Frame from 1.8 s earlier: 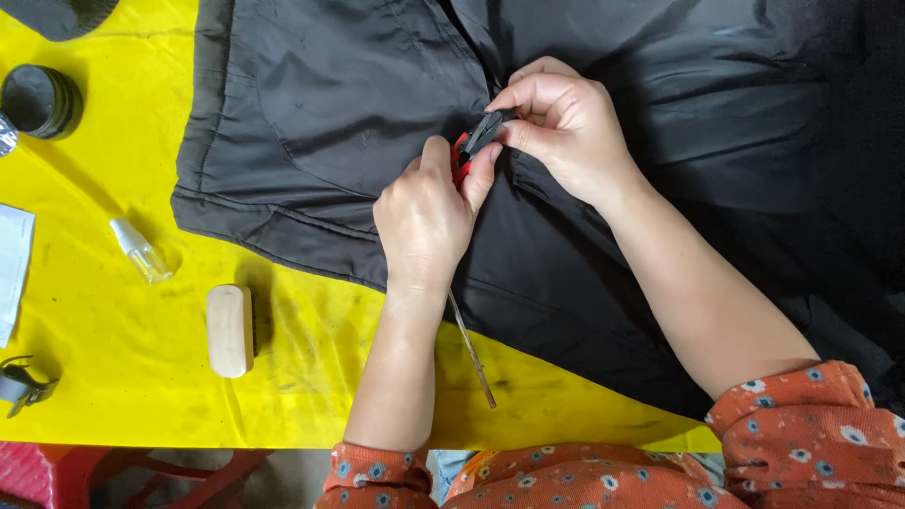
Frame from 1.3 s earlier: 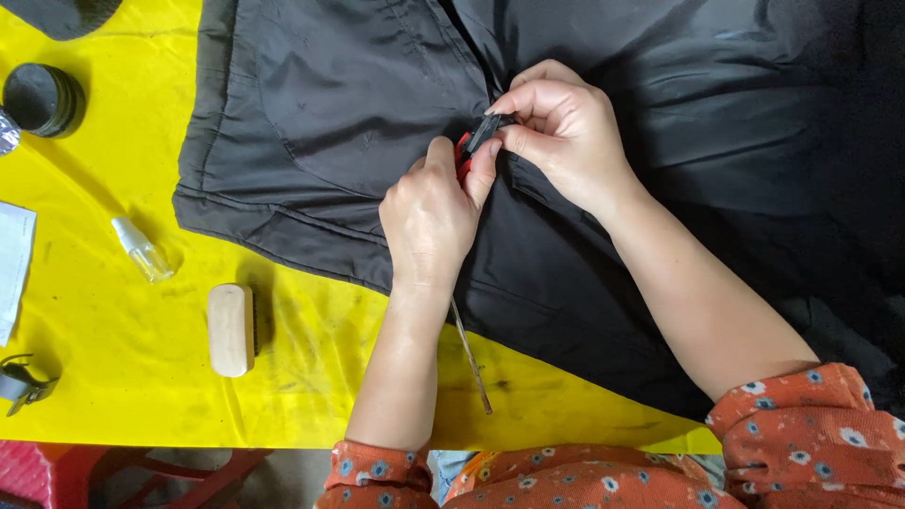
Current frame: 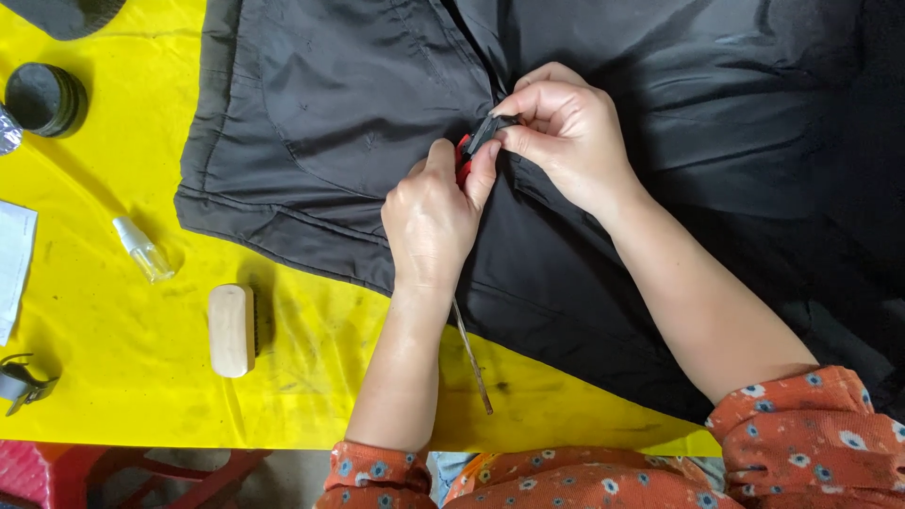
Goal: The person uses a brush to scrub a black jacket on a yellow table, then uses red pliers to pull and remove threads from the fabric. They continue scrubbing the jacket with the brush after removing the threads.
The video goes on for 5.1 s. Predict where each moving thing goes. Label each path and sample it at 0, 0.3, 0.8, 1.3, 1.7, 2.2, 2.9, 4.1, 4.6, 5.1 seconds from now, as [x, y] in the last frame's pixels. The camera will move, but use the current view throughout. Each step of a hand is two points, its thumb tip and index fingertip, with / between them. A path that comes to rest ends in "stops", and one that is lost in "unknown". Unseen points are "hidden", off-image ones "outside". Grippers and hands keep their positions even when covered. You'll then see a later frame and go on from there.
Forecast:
red thread snips: [468, 151] [468, 153] [465, 153] [449, 138] [465, 152] [467, 157] [468, 151] [460, 149] [433, 150] [397, 146]
left hand: [492, 149]/[449, 180] [492, 149]/[451, 180] [489, 147]/[452, 183] [458, 136]/[439, 187] [489, 148]/[449, 178] [490, 151]/[446, 188] [490, 147]/[457, 184] [490, 148]/[481, 124] [476, 135]/[472, 142] [431, 128]/[448, 135]
right hand: [502, 135]/[491, 121] [500, 136]/[493, 121] [496, 137]/[493, 121] [494, 134]/[498, 118] [499, 134]/[493, 119] [499, 131]/[496, 114] [498, 131]/[495, 118] [488, 145]/[496, 110] [491, 153]/[489, 98] [494, 138]/[493, 73]

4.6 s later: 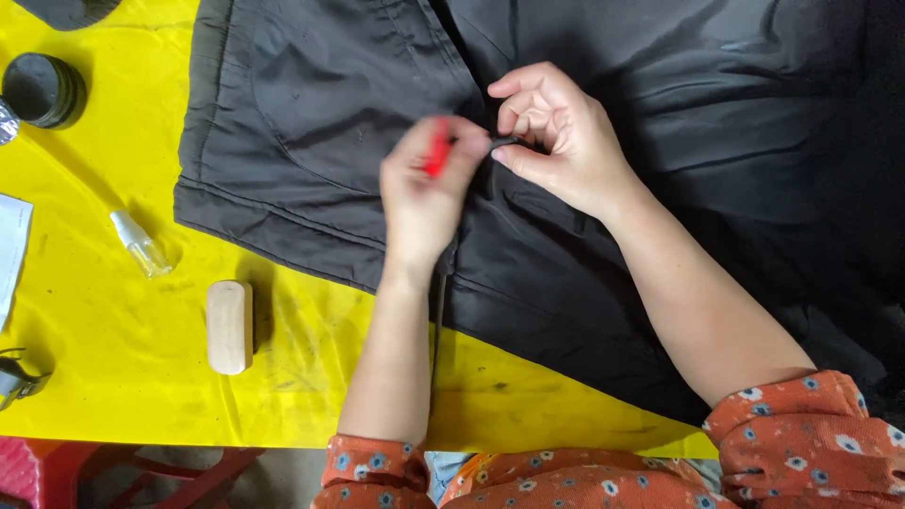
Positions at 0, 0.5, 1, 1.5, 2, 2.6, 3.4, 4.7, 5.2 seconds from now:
red thread snips: [438, 148] [403, 144] [422, 145] [475, 158] [394, 140] [471, 151] [475, 175] [375, 162] [377, 162]
left hand: [481, 134]/[477, 141] [437, 127]/[453, 134] [460, 133]/[472, 132] [472, 155]/[483, 153] [421, 128]/[420, 141] [511, 163]/[456, 160] [523, 178]/[491, 118] [358, 120]/[372, 84] [360, 122]/[359, 83]
right hand: [496, 153]/[495, 98] [499, 137]/[500, 73] [498, 129]/[503, 70] [500, 134]/[514, 83] [504, 119]/[537, 78] [510, 116]/[540, 78] [514, 108]/[538, 78] [511, 108]/[511, 86] [570, 94]/[555, 95]

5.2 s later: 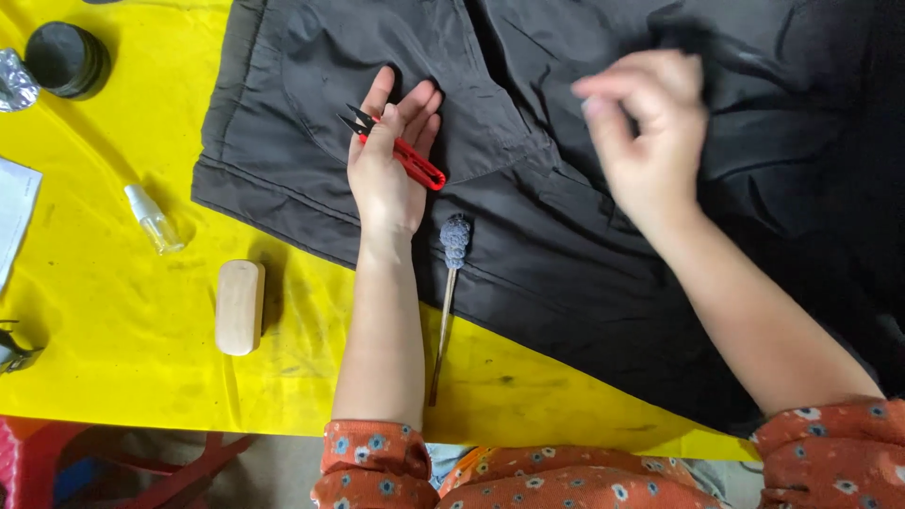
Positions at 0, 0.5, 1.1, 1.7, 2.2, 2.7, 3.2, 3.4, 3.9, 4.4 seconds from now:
red thread snips: [400, 150] [401, 152] [404, 151] [406, 148] [409, 185] [521, 256] [539, 237] [524, 225] [509, 233] [570, 238]
black jacket: [597, 150] [606, 156] [617, 166] [606, 162] [620, 174] [631, 178] [640, 183] [638, 188] [646, 184] [650, 183]
left hand: [388, 109]/[389, 73] [390, 111]/[391, 74] [391, 110]/[392, 73] [391, 106]/[394, 69] [403, 131]/[411, 116] [535, 225]/[547, 201] [583, 210]/[570, 204] [559, 207]/[560, 213] [512, 195]/[532, 200] [587, 237]/[562, 188]
right hand: [595, 93]/[580, 93] [703, 254]/[698, 179] [576, 177]/[579, 168] [548, 195]/[568, 218] [572, 206]/[585, 217] [583, 210]/[603, 212] [581, 221]/[600, 224] [582, 222]/[595, 222] [587, 215]/[592, 216] [593, 207]/[588, 203]

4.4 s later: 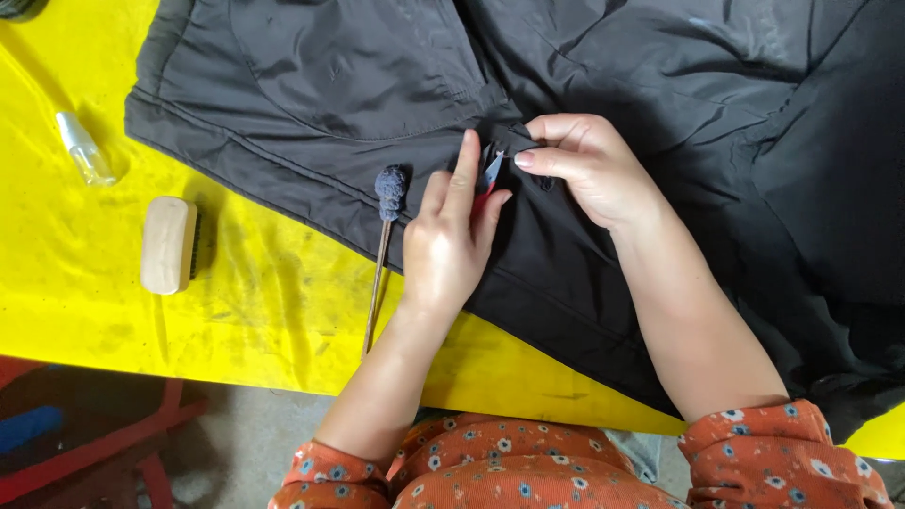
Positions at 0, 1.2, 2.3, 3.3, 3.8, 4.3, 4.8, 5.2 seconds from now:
red thread snips: [484, 191] [493, 177] [467, 186] [468, 180] [480, 174] [482, 172] [483, 169] [452, 155]
left hand: [504, 193]/[473, 136] [497, 181]/[489, 126] [508, 177]/[482, 156] [494, 169]/[470, 170] [503, 174]/[464, 188] [505, 172]/[469, 185] [499, 168]/[470, 189] [457, 155]/[462, 169]
right hand: [511, 161]/[506, 158] [506, 173]/[520, 163] [520, 158]/[528, 164] [504, 132]/[505, 156] [507, 139]/[497, 154] [508, 138]/[497, 152] [505, 136]/[494, 152] [510, 131]/[495, 124]

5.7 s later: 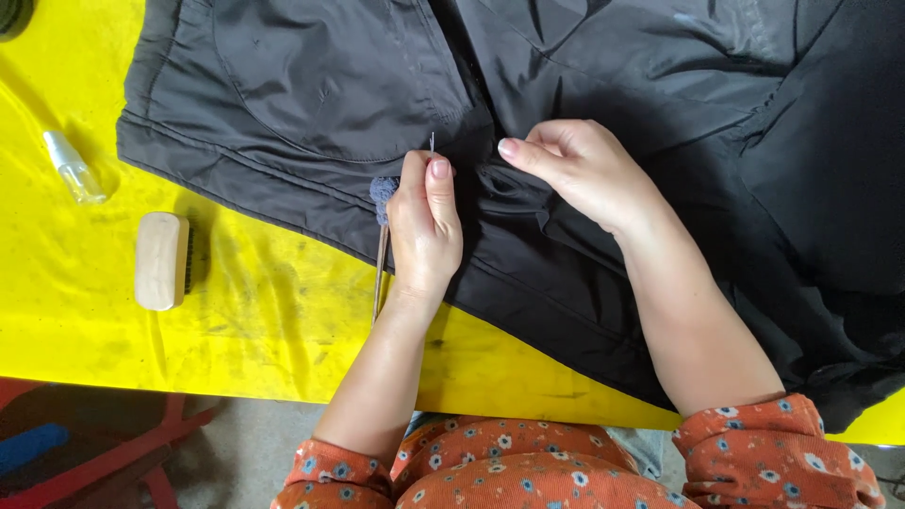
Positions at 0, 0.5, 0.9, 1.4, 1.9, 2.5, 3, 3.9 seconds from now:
red thread snips: [430, 160] [429, 155] [421, 156] [447, 173] [468, 175] [477, 167] [454, 199] [459, 188]
left hand: [432, 161]/[447, 171] [430, 158]/[449, 167] [422, 158]/[443, 163] [463, 158]/[449, 127] [490, 173]/[465, 121] [489, 172]/[471, 123] [479, 178]/[478, 170] [485, 179]/[480, 134]
right hand: [512, 142]/[529, 175] [507, 166]/[518, 167] [506, 156]/[506, 150] [516, 142]/[509, 127] [510, 147]/[503, 132] [496, 160]/[493, 151] [517, 138]/[507, 74] [648, 40]/[605, 16]

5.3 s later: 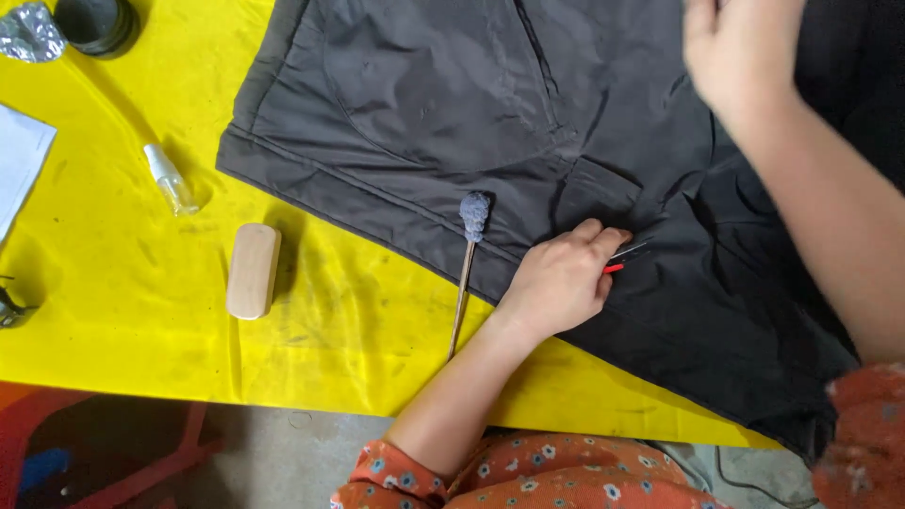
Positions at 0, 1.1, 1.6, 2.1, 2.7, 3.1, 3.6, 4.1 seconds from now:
red thread snips: [611, 263] [613, 263] [618, 267] [402, 204] [305, 77] [294, 61] [376, 30] [389, 27]
black jacket: [629, 158] [629, 158] [629, 158] [629, 158] [629, 158] [593, 151] [590, 146] [588, 142]
left hand: [601, 273]/[626, 235] [601, 271]/[625, 237] [604, 274]/[628, 242] [421, 201]/[468, 167] [235, 35]/[287, 17] [237, 28]/[286, 1] [391, 18]/outside [404, 20]/outside

